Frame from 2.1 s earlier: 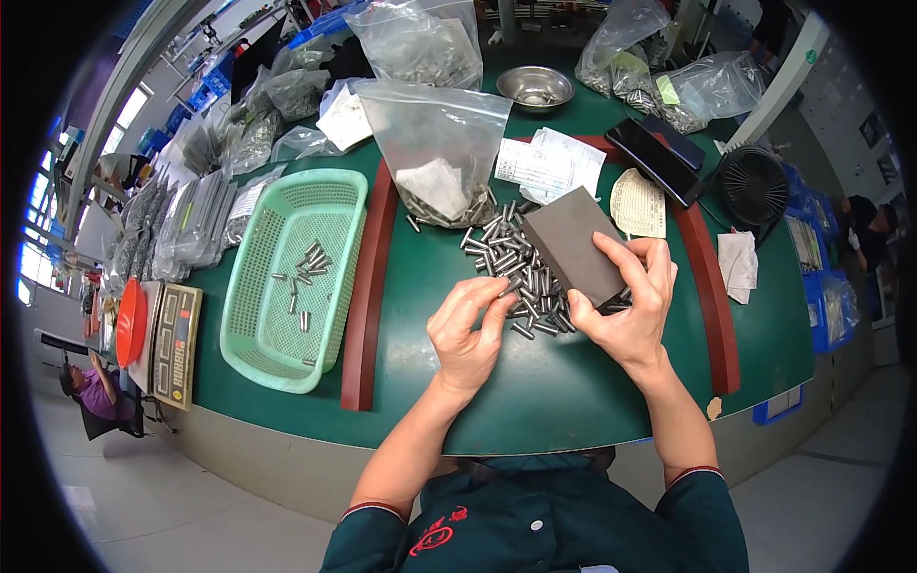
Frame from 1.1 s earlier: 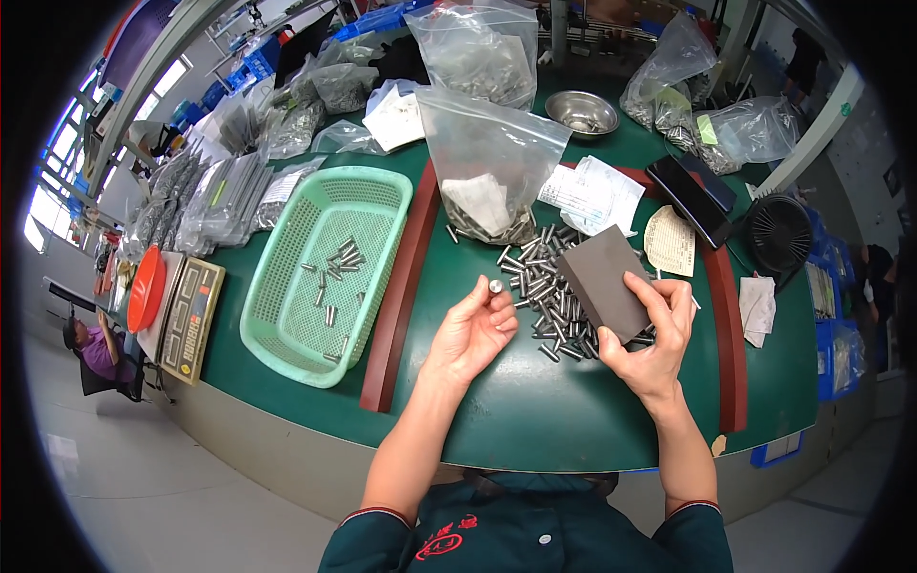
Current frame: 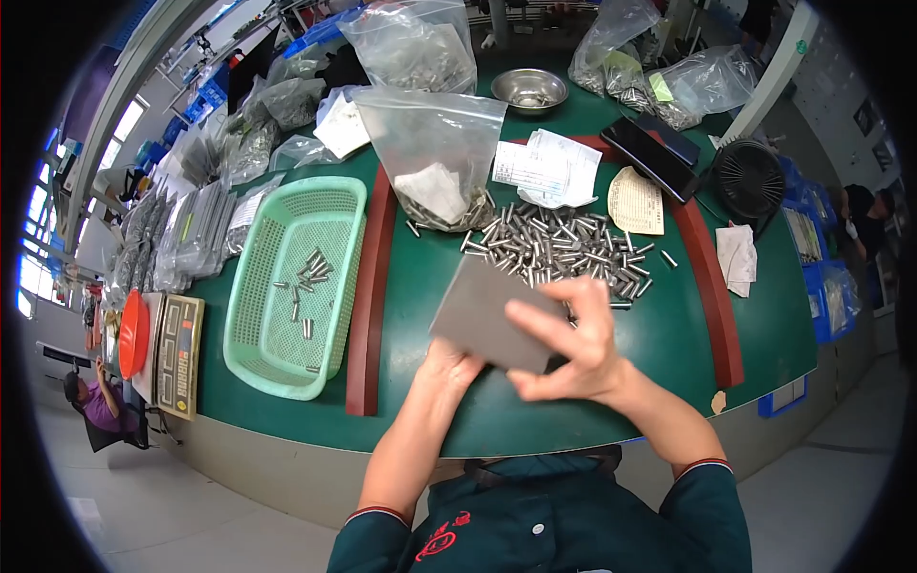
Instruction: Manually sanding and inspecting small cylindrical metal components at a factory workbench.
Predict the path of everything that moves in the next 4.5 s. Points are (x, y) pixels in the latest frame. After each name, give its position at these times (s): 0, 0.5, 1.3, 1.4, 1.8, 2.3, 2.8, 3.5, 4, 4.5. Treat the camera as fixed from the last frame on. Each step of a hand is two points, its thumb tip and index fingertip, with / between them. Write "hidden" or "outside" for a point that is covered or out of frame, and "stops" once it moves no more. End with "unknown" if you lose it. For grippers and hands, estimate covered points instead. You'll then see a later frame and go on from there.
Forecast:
gray-brown sanding block: (497, 315) (509, 301) (487, 321) (505, 293) (552, 242) (488, 325) (581, 223) (512, 308) (491, 337) (558, 247)
small cylindrical metal pin: hidden hidden hidden hidden (503, 308) (499, 303) (496, 298) hidden hidden (481, 299)
left hand: (479, 286)/(491, 281) (474, 273)/(491, 281) (474, 285)/(492, 283) (475, 289)/(493, 292) (484, 294)/(497, 302) (481, 282)/(494, 283) (477, 280)/(492, 300) (471, 303)/(492, 286) (471, 297)/(490, 287) (463, 302)/(471, 292)
right hand: (518, 364)/(510, 308) (526, 352)/(527, 289) (518, 346)/(519, 289) (524, 329)/(530, 271) (542, 306)/(554, 247) (521, 349)/(518, 294) (573, 274)/(595, 221) (532, 357)/(531, 294) (518, 370)/(519, 310) (559, 295)/(574, 238)

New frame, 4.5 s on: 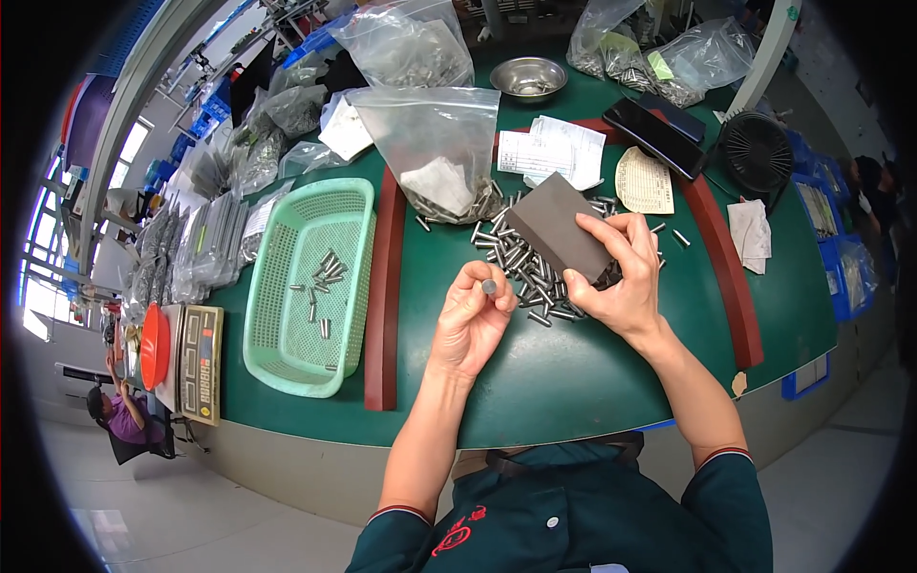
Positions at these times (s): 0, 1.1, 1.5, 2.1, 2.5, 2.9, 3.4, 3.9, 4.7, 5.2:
gray-brown sanding block: (565, 231) (568, 210) (494, 322) (510, 312) (572, 220) (575, 221) (580, 214) (572, 230) (559, 257) (559, 262)
small cylindrical metal pin: (489, 286) (521, 304) (518, 299) (513, 291) (510, 286) (508, 282) (510, 274) (519, 281) (499, 271) (501, 271)
left hand: (471, 290)/(479, 280) (508, 287)/(516, 300) (484, 278)/(509, 275) (482, 293)/(498, 281) (486, 269)/(503, 289) (488, 271)/(503, 284) (501, 278)/(503, 271) (518, 291)/(513, 276) (498, 278)/(491, 269) (501, 279)/(493, 272)
right hand: (568, 279)/(580, 221) (568, 278)/(582, 218) (531, 342)/(523, 290) (538, 340)/(536, 278) (574, 273)/(590, 213) (575, 272)/(589, 213) (581, 266)/(598, 208) unknown

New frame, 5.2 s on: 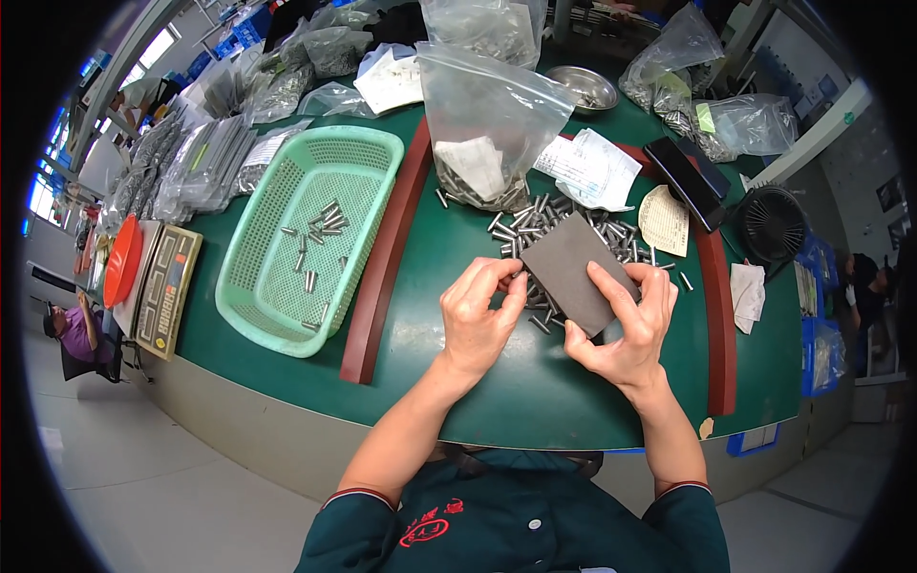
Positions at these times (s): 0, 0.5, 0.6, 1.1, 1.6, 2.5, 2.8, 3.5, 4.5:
gray-brown sanding block: (580, 275) (610, 241) (633, 242) (643, 244) (584, 277) (565, 287) stops
small cylindrical metal pin: (520, 269) (559, 296) (557, 300) (534, 288) (511, 276) (508, 286) (504, 284) (501, 284) (497, 285)
left hand: (517, 277)/(513, 268) (542, 300)/(547, 293) (543, 303)/(549, 295) (550, 518)/(570, 515) (497, 285)/(497, 271) (496, 289)/(497, 283) (495, 287)/(496, 281) (490, 290)/(489, 287) (488, 290)/(485, 288)
right hand: (574, 328)/(590, 268) (597, 293)/(628, 237) (616, 287)/(648, 236) (623, 294)/(661, 243) (578, 330)/(601, 268) (560, 340)/(577, 280) (558, 341)/(576, 280) stops

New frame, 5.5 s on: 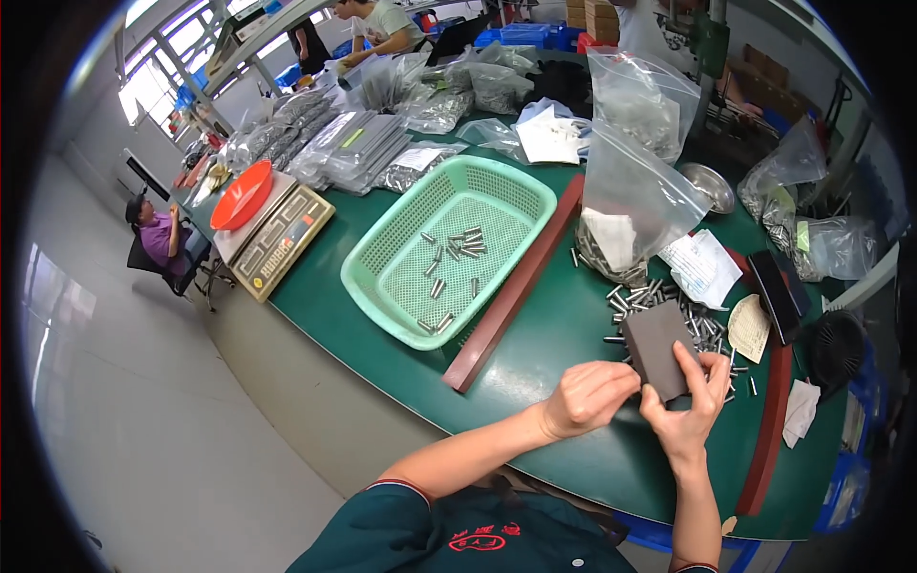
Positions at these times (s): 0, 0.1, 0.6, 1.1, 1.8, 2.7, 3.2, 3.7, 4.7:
gray-brown sanding block: (661, 350) (688, 335) (687, 334) (664, 339) stops
small cylindrical metal pin: hidden hidden (589, 326) (617, 355) (634, 382) stops
left hand: (625, 384)/(629, 379) (616, 375)/(621, 372) (579, 330)/(577, 324) (606, 357)/(607, 347) (625, 379)/(633, 368) (615, 380)/(628, 365) stops
right hand: (650, 391)/(679, 346) (674, 376)/(704, 333) (669, 373)/(701, 333) (641, 382)/(656, 355) (630, 390)/(633, 367) (640, 381)/(643, 368) (637, 383)/(640, 372) stops

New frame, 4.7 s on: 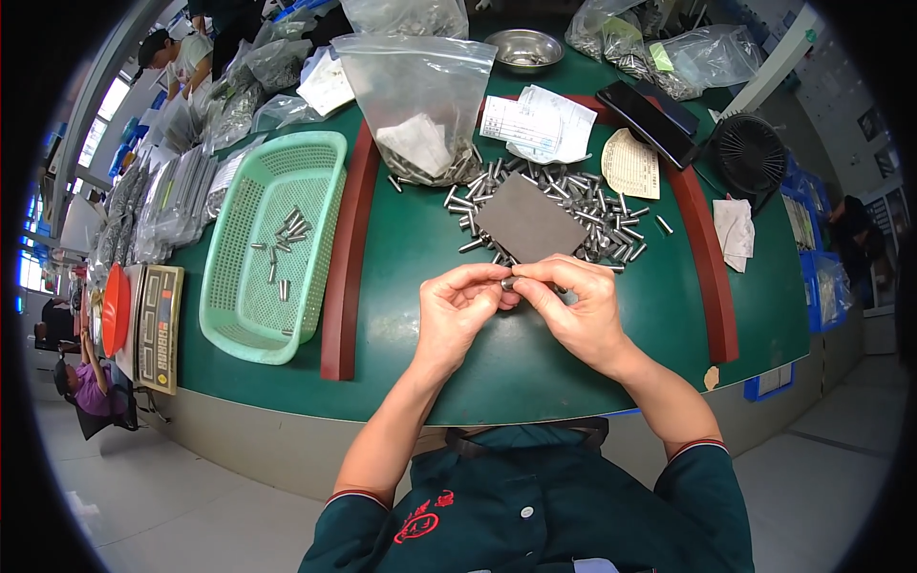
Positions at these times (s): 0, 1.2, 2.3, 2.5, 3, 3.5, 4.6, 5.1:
gray-brown sanding block: (530, 222) (530, 222) (527, 225) (536, 219) (557, 201) (562, 203) (559, 232) (537, 253)
small cylindrical metal pin: (509, 284) (501, 280) (483, 263) (485, 243) (473, 227) hidden (451, 223) (468, 236)
left hand: (492, 287)/(503, 271) (486, 283)/(490, 261) (461, 259)/(471, 245) (479, 257)/(480, 232) (473, 241)/(476, 223) (471, 242)/(477, 229) (432, 229)/(451, 214) (450, 241)/(468, 227)
right hand: (518, 284)/(510, 273) (509, 297)/(520, 282) (524, 276)/(549, 196) (549, 261)/(565, 194) (571, 239)/(597, 174) (583, 234)/(600, 174) (581, 276)/(588, 196) (564, 298)/(560, 225)

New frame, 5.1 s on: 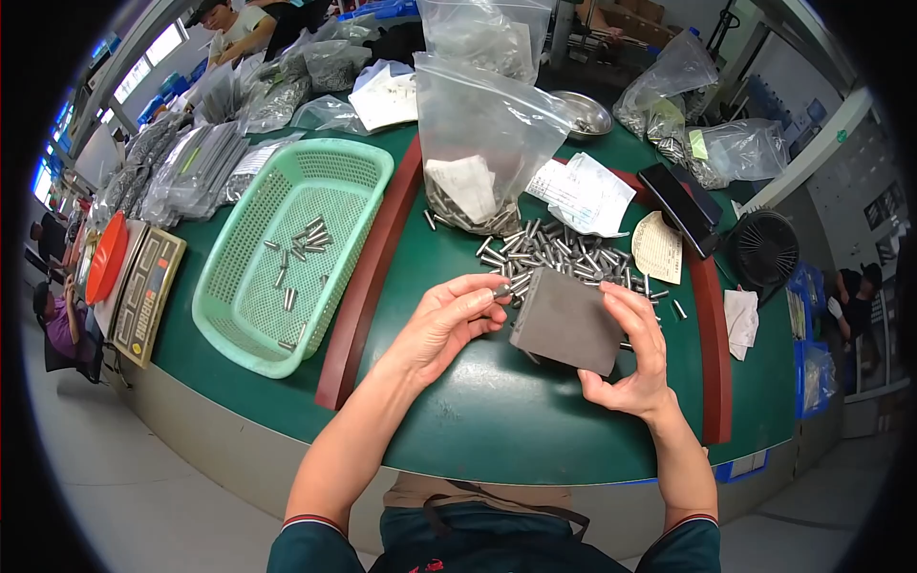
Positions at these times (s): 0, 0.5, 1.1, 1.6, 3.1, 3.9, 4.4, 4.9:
gray-brown sanding block: (569, 321) (562, 320) (565, 321) (563, 321) (552, 331) (554, 331) (580, 304) (558, 328)
left hand: (486, 292)/(502, 281) (491, 297)/(502, 278) (491, 294)/(502, 275) (495, 294)/(506, 279) (507, 302)/(510, 291) (508, 302)/(510, 297) stops
right hand: (583, 368)/(599, 298) (578, 368)/(591, 297) (582, 366)/(598, 296) (584, 367)/(592, 301) (569, 377)/(565, 322) (568, 377)/(567, 322) (588, 355)/(600, 295) (574, 371)/(577, 313)

